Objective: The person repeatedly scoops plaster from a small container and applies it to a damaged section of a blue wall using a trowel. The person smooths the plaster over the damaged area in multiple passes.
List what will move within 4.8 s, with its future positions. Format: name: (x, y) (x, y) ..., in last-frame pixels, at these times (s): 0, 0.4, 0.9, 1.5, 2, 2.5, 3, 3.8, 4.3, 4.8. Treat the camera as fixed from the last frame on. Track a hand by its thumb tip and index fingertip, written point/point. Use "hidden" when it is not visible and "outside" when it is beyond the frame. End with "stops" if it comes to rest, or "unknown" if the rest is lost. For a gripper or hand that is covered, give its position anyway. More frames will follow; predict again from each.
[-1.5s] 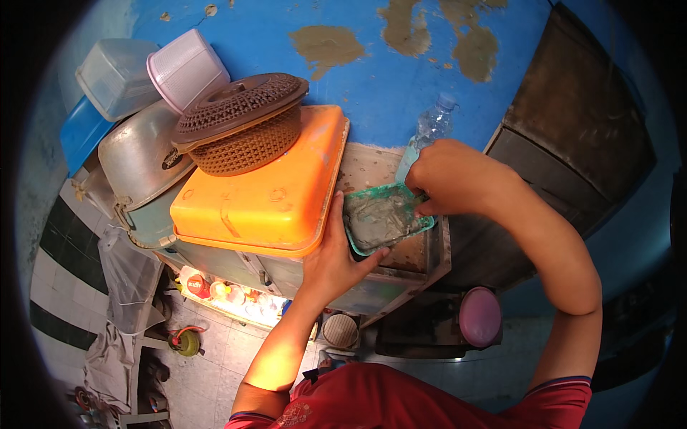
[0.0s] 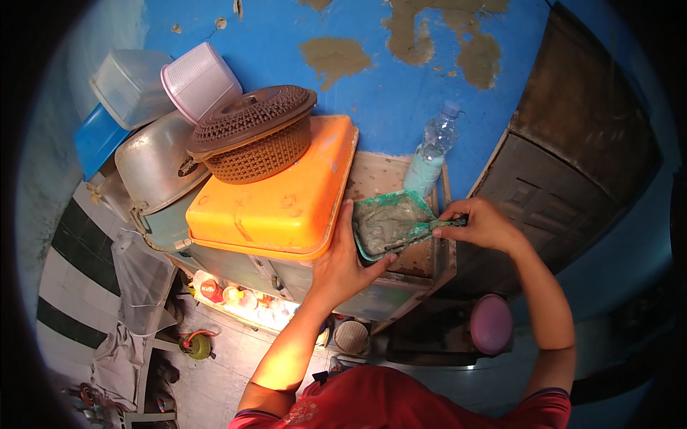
green-handled trowel: (425, 227) (429, 222) (418, 231) (426, 225) (434, 195) outside outside outside outside outside
right hand: (437, 234)/(445, 225) (442, 231)/(446, 227) (425, 242)/(432, 228) (436, 234)/(438, 224) (455, 218)/(457, 205) (418, 21)/(415, 29) outside outside/(443, 5) outside outside

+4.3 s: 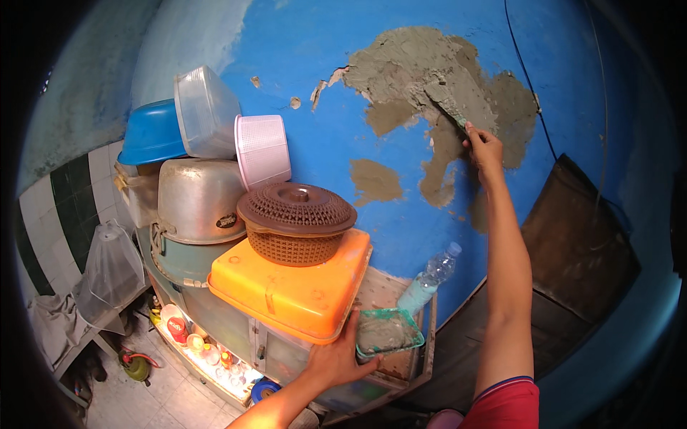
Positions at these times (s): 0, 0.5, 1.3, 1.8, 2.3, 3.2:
green-handled trowel: (451, 110) (446, 103) (463, 142) (452, 125) (460, 127) (438, 126)
right hand: (466, 123)/(464, 133) (459, 112)/(459, 122) (478, 159)/(477, 167) (465, 165)/(463, 137) (472, 167)/(470, 142) (453, 160)/(448, 136)

